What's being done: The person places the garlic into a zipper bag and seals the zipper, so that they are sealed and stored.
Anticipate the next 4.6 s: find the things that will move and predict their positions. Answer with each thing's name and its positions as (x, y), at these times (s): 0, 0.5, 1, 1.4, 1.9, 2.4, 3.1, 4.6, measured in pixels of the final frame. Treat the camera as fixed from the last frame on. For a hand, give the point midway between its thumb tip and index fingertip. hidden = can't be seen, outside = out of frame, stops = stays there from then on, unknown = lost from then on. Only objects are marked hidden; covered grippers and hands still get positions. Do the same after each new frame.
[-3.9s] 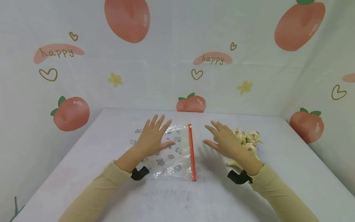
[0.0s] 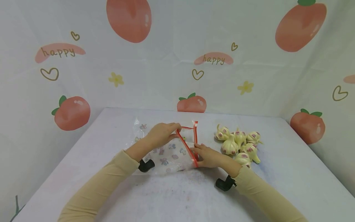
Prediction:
garlic bulb: (242, 160) (242, 160) (242, 160) (242, 160) (242, 160) (242, 160) (242, 161) (229, 150)

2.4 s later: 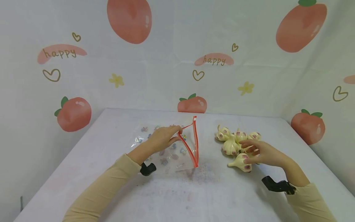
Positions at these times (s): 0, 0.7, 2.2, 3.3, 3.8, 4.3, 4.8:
garlic bulb: (242, 162) (242, 162) (230, 150) (212, 143) (204, 142) (197, 144) (193, 145)
right hand: (241, 153) (240, 161) (230, 151) (210, 144) (202, 143) (195, 144) (191, 146)

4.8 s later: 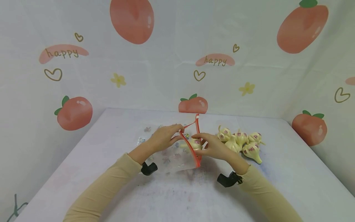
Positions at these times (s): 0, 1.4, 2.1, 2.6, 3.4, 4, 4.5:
garlic bulb: (194, 145) (176, 150) stops
right hand: (192, 146) (193, 145) (213, 140) (230, 137) (251, 141) (250, 147) (250, 148)

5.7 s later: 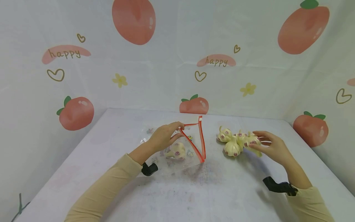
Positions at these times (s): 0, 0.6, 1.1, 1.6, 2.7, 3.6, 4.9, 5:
garlic bulb: (252, 142) (240, 142) (228, 141) (218, 141) (203, 143) (194, 146) (185, 152) (185, 152)
right hand: (251, 140) (239, 139) (227, 139) (217, 140) (200, 144) (193, 146) (198, 144) (201, 142)

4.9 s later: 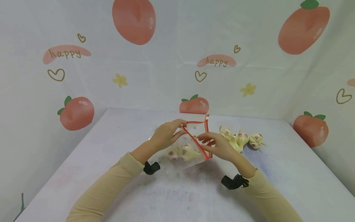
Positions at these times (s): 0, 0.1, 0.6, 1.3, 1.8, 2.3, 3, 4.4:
right hand: (198, 144) (201, 142) (223, 138) (237, 141) (236, 146) (235, 148) (234, 149) (236, 145)

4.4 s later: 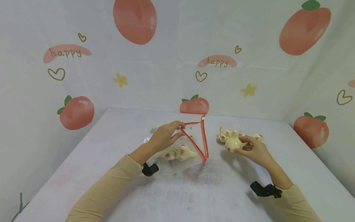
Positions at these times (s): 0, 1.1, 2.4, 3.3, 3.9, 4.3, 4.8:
garlic bulb: (234, 143) (226, 138) (214, 138) (202, 139) (198, 139) (196, 141) (193, 143)
right hand: (236, 145) (230, 142) (216, 141) (203, 142) (201, 142) (199, 143) (197, 143)

